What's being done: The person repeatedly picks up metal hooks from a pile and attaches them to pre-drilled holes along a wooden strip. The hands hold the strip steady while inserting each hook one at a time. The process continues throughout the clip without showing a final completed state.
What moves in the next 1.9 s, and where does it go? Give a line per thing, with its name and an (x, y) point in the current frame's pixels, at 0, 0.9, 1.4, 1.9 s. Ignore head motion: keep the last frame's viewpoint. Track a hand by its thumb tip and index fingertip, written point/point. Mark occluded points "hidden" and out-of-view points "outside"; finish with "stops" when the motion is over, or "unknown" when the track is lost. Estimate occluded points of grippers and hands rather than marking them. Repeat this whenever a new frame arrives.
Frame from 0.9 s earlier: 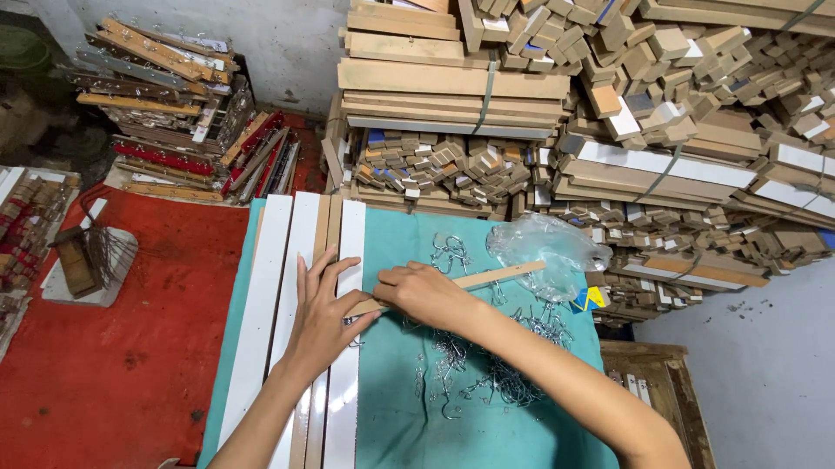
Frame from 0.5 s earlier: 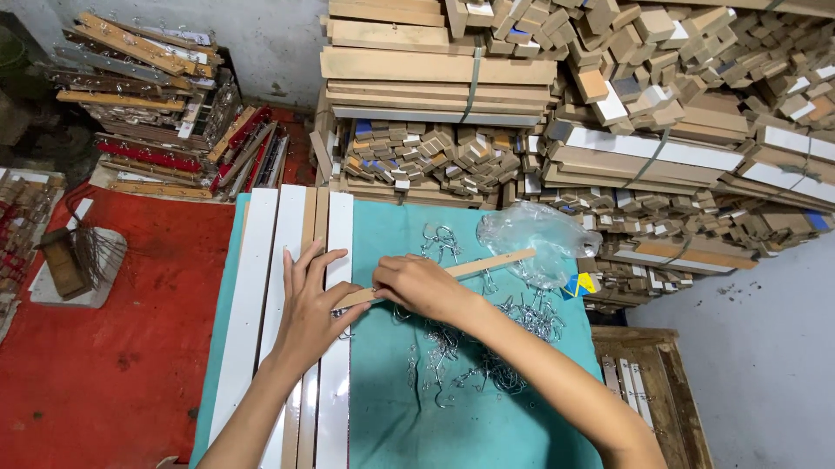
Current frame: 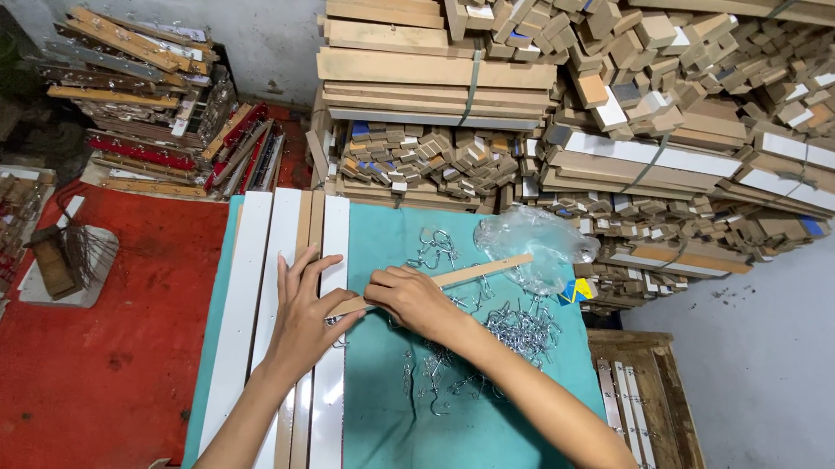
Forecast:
wooden strip with metal hooks: (429, 284) (446, 282) stops
left hand: (366, 311)/(355, 300) (376, 299)/(368, 299) (374, 303)/(365, 290) (373, 337)/(364, 296)
right hand: (370, 300)/(376, 301) (408, 307)/(399, 296) (440, 314)/(444, 273) (438, 302)/(437, 269)

